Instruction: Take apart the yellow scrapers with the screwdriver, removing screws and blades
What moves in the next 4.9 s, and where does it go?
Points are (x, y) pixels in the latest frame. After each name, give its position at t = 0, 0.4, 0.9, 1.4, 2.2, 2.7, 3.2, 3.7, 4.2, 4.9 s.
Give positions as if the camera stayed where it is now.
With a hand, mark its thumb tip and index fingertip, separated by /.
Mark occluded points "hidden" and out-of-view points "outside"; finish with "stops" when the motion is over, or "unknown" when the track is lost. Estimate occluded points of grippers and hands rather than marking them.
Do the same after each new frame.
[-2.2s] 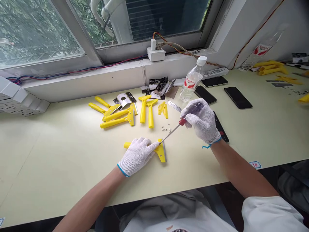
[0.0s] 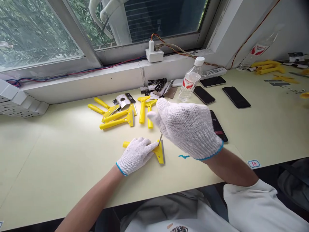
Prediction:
red-handled screwdriver: (161, 135) (165, 135) (162, 135) (161, 138) (163, 135) (164, 131) (161, 132) (160, 141) (164, 134) (162, 126)
right hand: (151, 116)/(158, 117) (164, 126)/(164, 130) (159, 128)/(158, 138) (160, 127)/(159, 131) (165, 127)/(159, 132) (163, 119)/(157, 122) (153, 118)/(159, 116) (150, 123)/(158, 122) (163, 125)/(156, 135) (158, 122)/(157, 120)

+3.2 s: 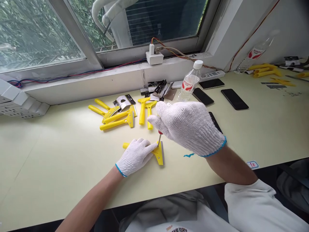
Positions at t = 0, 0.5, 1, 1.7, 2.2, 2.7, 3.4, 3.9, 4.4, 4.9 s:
red-handled screwdriver: (160, 133) (159, 142) (163, 134) (162, 127) (162, 134) (185, 117) (184, 126) stops
yellow scraper: (156, 151) (155, 151) (155, 151) (155, 151) (155, 151) (156, 152) (144, 140) (142, 148) (147, 152) (147, 153)
left hand: (151, 152)/(157, 146) (151, 152)/(156, 147) (151, 152)/(156, 146) (151, 152)/(156, 146) (151, 152)/(157, 145) (150, 152)/(157, 148) (140, 143)/(146, 136) (145, 141)/(147, 140) (151, 146)/(153, 147) (152, 146)/(154, 149)
right hand: (153, 119)/(159, 118) (150, 125)/(158, 124) (163, 126)/(156, 136) (158, 123)/(157, 121) (164, 127)/(162, 129) (185, 94)/(186, 99) (175, 117)/(177, 117) (160, 139)/(156, 139) (159, 138)/(156, 139) (158, 141)/(155, 143)

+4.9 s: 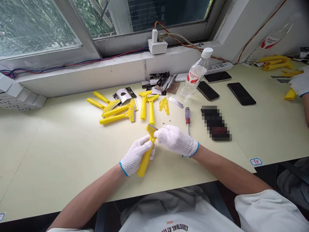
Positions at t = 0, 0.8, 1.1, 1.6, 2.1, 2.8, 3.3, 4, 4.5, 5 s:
red-handled screwdriver: (188, 121) (188, 121) (188, 121) (188, 121) (188, 121) (188, 121) (189, 130) (181, 124) stops
yellow scraper: (148, 148) (146, 148) (147, 148) (145, 148) (147, 153) (148, 154) (156, 147) (152, 143) stops
left hand: (154, 141)/(156, 144) (151, 140)/(152, 143) (151, 140)/(152, 144) (150, 140)/(155, 141) (155, 147)/(159, 144) (157, 148)/(160, 143) (151, 152)/(158, 146) (149, 148)/(159, 147) stops
right hand: (160, 136)/(157, 138) (173, 124)/(169, 121) (168, 123)/(167, 121) (161, 129)/(154, 132) (173, 121)/(164, 118) (175, 119)/(165, 113) (183, 116)/(184, 113) (188, 111)/(190, 107) stops

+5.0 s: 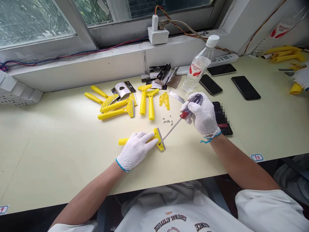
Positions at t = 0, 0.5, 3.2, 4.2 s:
red-handled screwdriver: (182, 117) (182, 117) (170, 131) (163, 139)
right hand: (187, 105)/(189, 101) (187, 104)/(189, 101) (173, 124)/(175, 130) (173, 135)/(171, 143)

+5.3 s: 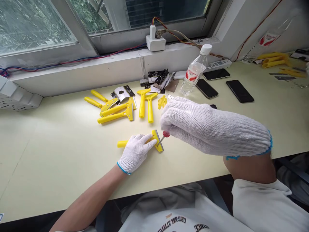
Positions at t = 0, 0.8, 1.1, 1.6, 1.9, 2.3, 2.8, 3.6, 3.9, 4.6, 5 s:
red-handled screwdriver: (166, 134) (169, 134) (169, 134) (167, 137) (161, 141) (169, 134) (170, 135) (190, 121) (190, 124) (189, 119) (189, 119)
yellow scraper: (150, 140) (150, 140) (150, 140) (150, 139) (150, 139) (150, 139) (150, 140) (151, 140) (150, 139) (140, 137) (140, 138)
left hand: (146, 144)/(156, 141) (145, 144)/(156, 141) (145, 144)/(157, 140) (145, 144)/(156, 141) (145, 144)/(156, 141) (144, 144)/(156, 141) (145, 144)/(156, 140) (146, 142)/(155, 138) (144, 141)/(153, 136) (140, 139)/(150, 134) (140, 140)/(152, 135)
right hand: (175, 126)/(166, 131) (170, 133)/(163, 130) (178, 128)/(170, 132) (172, 134)/(167, 137) (165, 127)/(167, 125) (164, 123)/(170, 119) (172, 134)/(169, 133) (185, 104)/(184, 106) (183, 107)/(185, 106) unknown

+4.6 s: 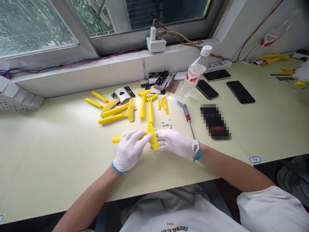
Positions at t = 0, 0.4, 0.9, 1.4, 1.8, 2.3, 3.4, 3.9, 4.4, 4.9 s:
yellow scraper: (141, 138) (141, 139) (140, 140) (141, 140) (139, 140) (139, 142) (135, 131) (125, 143) stops
yellow blade clamp plate: (153, 137) (153, 138) (154, 139) (154, 137) (151, 133) (152, 134) (157, 142) (158, 142) (158, 144) (161, 145)
metal scraper blade: hidden hidden (156, 132) (157, 132) (155, 132) (156, 132) (162, 133) (169, 117) (173, 109) (177, 101)
left hand: (141, 140)/(151, 135) (140, 141)/(152, 136) (142, 142)/(154, 139) (143, 142)/(154, 138) (141, 141)/(150, 139) (142, 143)/(153, 139) (131, 133)/(133, 121) (151, 149)/(160, 143) (153, 146)/(160, 143) (155, 145)/(153, 146)

